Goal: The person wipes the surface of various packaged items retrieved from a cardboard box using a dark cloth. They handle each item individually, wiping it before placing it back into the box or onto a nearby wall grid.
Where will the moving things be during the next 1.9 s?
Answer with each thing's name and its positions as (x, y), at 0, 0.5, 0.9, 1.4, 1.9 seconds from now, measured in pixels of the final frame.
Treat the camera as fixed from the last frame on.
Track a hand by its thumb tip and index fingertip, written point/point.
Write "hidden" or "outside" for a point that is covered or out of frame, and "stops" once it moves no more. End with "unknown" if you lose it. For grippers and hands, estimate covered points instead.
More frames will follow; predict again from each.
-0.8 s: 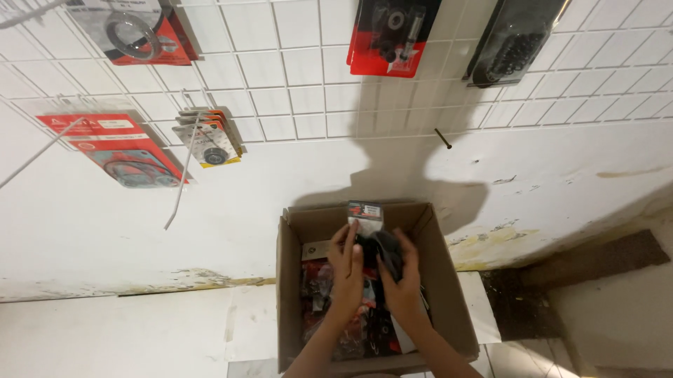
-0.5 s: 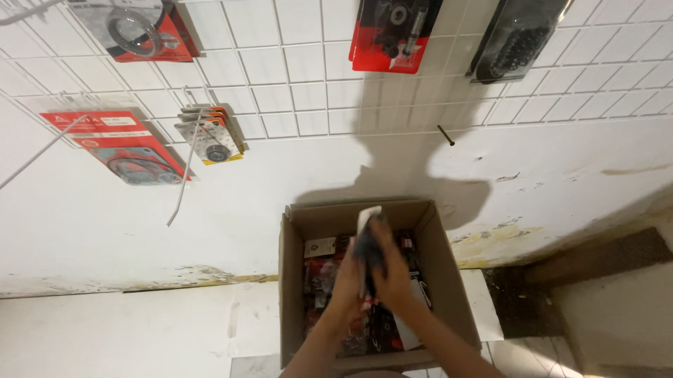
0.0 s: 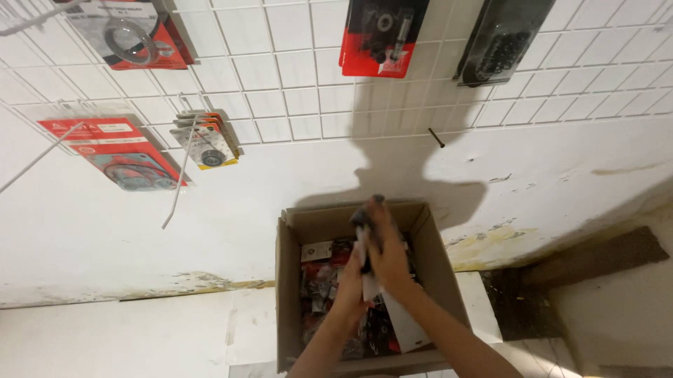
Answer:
red and black blister pack of springs: (363, 250) (346, 241) (355, 239) (460, 157) (614, 83)
dark cloth: (367, 226) (366, 271) (380, 305) (380, 305) hidden
left hand: (354, 252)/(366, 246) (335, 237)/(343, 221) (351, 235)/(351, 220) (435, 175)/(431, 120) (568, 110)/(594, 4)
right hand: (367, 242)/(367, 211) (375, 253)/(366, 237) (372, 258)/(364, 243) (471, 180)/(477, 167) (633, 114)/outside

